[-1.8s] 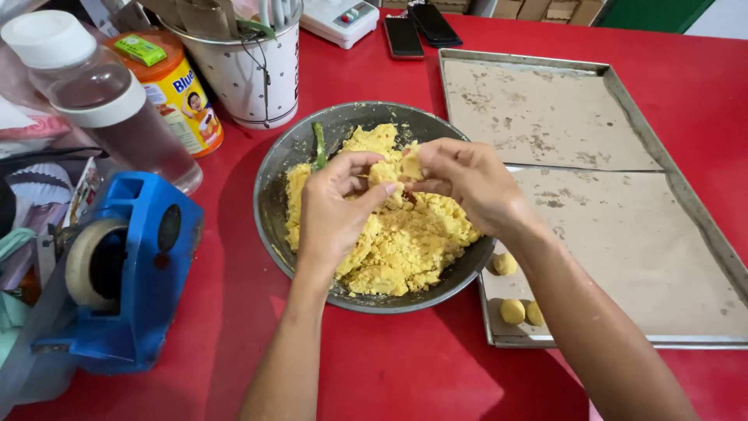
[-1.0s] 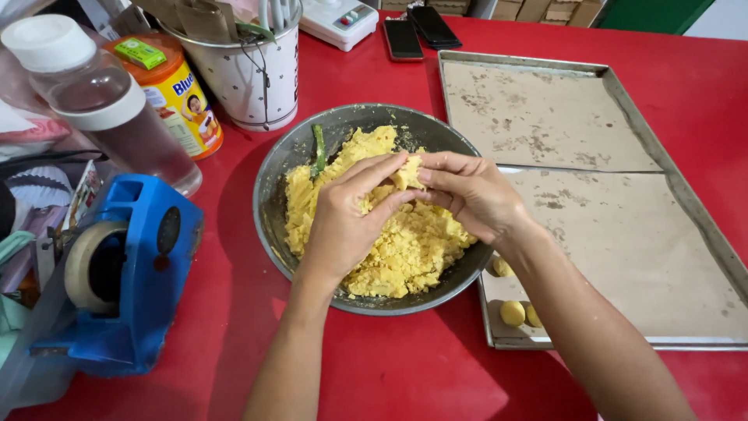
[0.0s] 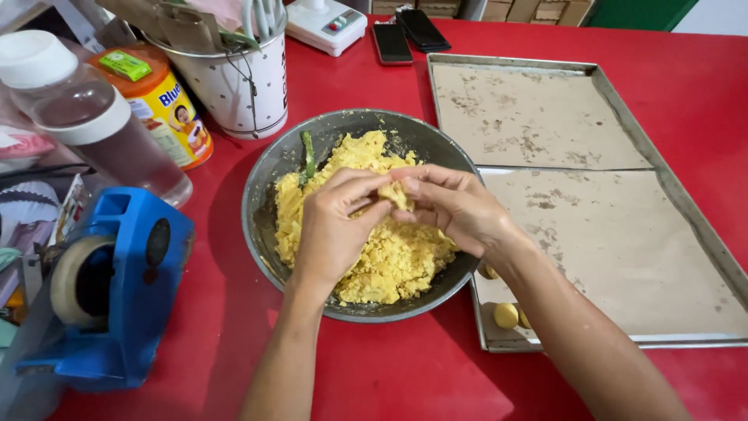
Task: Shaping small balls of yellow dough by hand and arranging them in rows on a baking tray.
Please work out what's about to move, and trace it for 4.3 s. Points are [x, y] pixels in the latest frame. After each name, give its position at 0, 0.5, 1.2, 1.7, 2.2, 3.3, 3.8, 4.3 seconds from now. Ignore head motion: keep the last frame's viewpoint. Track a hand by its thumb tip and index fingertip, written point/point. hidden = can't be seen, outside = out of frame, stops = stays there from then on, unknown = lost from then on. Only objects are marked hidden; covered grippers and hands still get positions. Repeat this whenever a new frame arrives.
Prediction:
small yellow dough ball: [395, 194] [398, 199] [398, 190] [409, 197] [403, 195] hidden [440, 173] [422, 181]
left hand: [387, 204]/[392, 175] [401, 204]/[400, 167] [377, 196]/[380, 177] [400, 207]/[403, 194] [397, 205]/[391, 193] [358, 166]/[377, 172] stops
right hand: [404, 186]/[391, 176] [397, 197]/[398, 181] [388, 212]/[387, 164] [391, 208]/[382, 179] [409, 189]/[398, 183] [415, 146]/[433, 197] [453, 131]/[419, 151] [425, 144]/[403, 179]

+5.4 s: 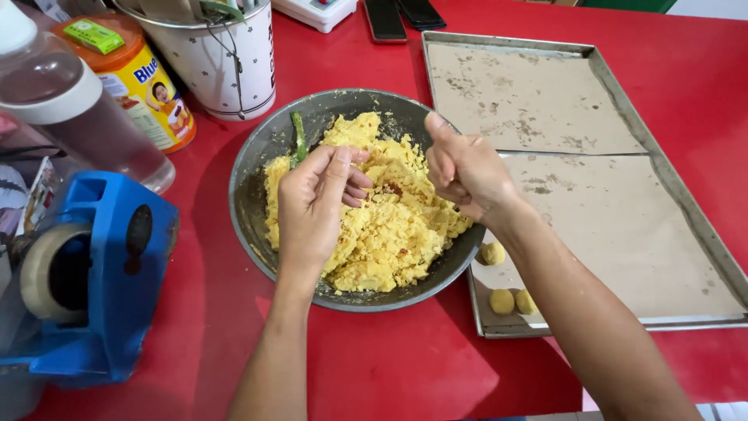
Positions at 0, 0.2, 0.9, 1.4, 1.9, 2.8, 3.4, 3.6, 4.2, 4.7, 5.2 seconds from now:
small yellow dough ball: [433, 156] [436, 154] [446, 145] [450, 178] [449, 165] [437, 153] [438, 155] [452, 170] [450, 173] [450, 169] [450, 164]
left hand: [343, 152]/[368, 159] [344, 152]/[369, 159] [348, 153]/[372, 160] [355, 158]/[369, 156] [356, 163]/[370, 155] stops
right hand: [441, 111]/[450, 176] [440, 122]/[411, 144] [456, 108]/[419, 127] [438, 109]/[440, 172] [444, 106]/[440, 165] [454, 100]/[407, 130] [443, 120]/[411, 132] [452, 109]/[442, 173] [452, 105]/[446, 168] [445, 107]/[449, 174] [450, 108]/[437, 156]

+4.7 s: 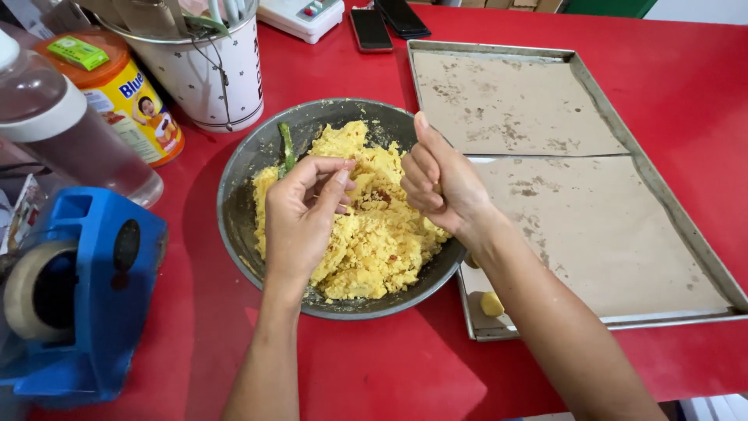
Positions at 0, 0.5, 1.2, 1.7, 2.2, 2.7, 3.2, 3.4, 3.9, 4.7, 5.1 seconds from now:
small yellow dough ball: [434, 175] [434, 171] [422, 172] [437, 170] [408, 166] [419, 175] [414, 174] [413, 163] [386, 175] [419, 186] [411, 179]
right hand: [427, 115]/[433, 181] [431, 116]/[421, 163] [430, 118]/[381, 156] [440, 110]/[429, 171] [401, 142]/[384, 148] [412, 114]/[406, 178] [406, 118]/[406, 184] [407, 120]/[390, 163] [383, 136]/[366, 158] [409, 128]/[405, 191] [399, 137]/[390, 177]

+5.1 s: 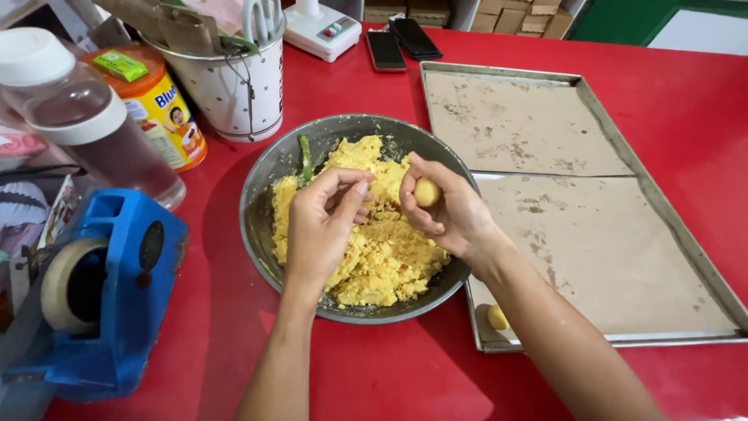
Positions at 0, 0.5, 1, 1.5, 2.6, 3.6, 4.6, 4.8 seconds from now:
small yellow dough ball: [425, 192] [465, 205] [527, 267] [519, 272] [515, 272] [396, 202] [389, 191] [384, 189]
left hand: [364, 186]/[373, 178] [362, 187]/[370, 177] [360, 187]/[368, 179] [362, 188]/[367, 183] [365, 192]/[371, 185] [396, 208]/[394, 182] [386, 200]/[379, 181] [378, 195]/[374, 178]
right hand: [416, 152]/[406, 190] [461, 179]/[446, 204] [521, 279]/[515, 255] [505, 287]/[509, 260] [515, 290]/[504, 261] [409, 220]/[407, 187] [416, 202]/[419, 186] [414, 204]/[417, 206]

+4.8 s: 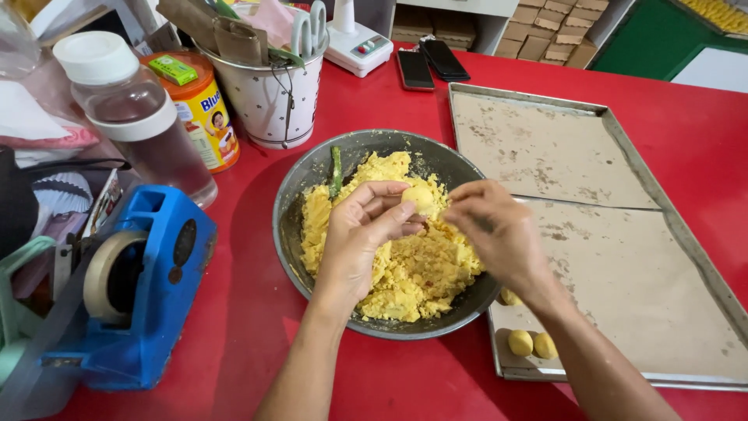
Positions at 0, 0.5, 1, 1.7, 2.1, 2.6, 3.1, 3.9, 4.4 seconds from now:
small yellow dough ball: [418, 201] hidden hidden [469, 197] [445, 200] [463, 234] [428, 262] [439, 208] [429, 213]
left hand: [413, 206]/[408, 190] [428, 235]/[428, 219] [395, 195]/[401, 178] [394, 192]/[406, 183] [391, 191]/[403, 181] [389, 193]/[403, 183] [397, 194]/[407, 184] [395, 192]/[405, 182] [430, 229]/[425, 182]
right hand: [445, 218]/[448, 220] [388, 270]/[386, 171] [470, 152]/[463, 217] [482, 155]/[452, 188] [446, 196]/[430, 172] [442, 201]/[428, 191] [437, 273]/[424, 246] [451, 199]/[438, 183] [444, 199]/[425, 190]

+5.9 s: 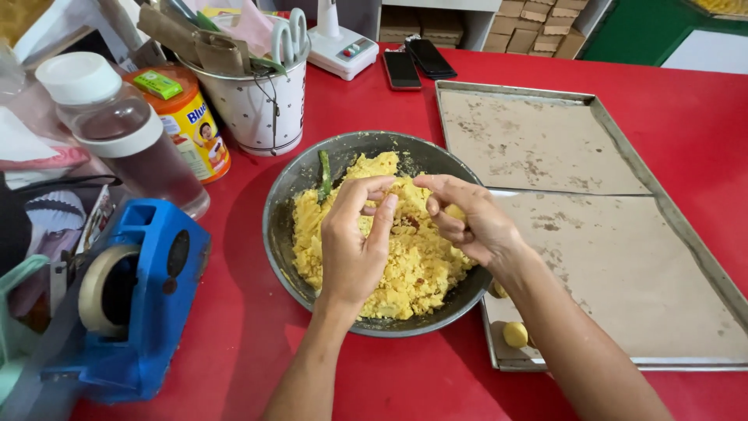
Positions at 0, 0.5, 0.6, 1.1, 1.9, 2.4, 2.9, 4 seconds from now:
small yellow dough ball: [453, 213] [457, 219] [457, 224] [452, 193] [430, 201] [451, 213] [426, 204] [434, 216]
left hand: [390, 195]/[397, 178] [393, 198]/[399, 183] [392, 198]/[400, 182] [382, 199]/[388, 188] [382, 197]/[386, 186] [384, 199]/[386, 187] [383, 199]/[387, 187] [375, 196]/[385, 183]
right hand: [436, 182]/[417, 179] [437, 163]/[437, 219] [436, 167]/[442, 223] [446, 173]/[432, 170] [431, 180]/[413, 178] [445, 155]/[439, 208] [419, 179]/[409, 188] [437, 164]/[416, 196]

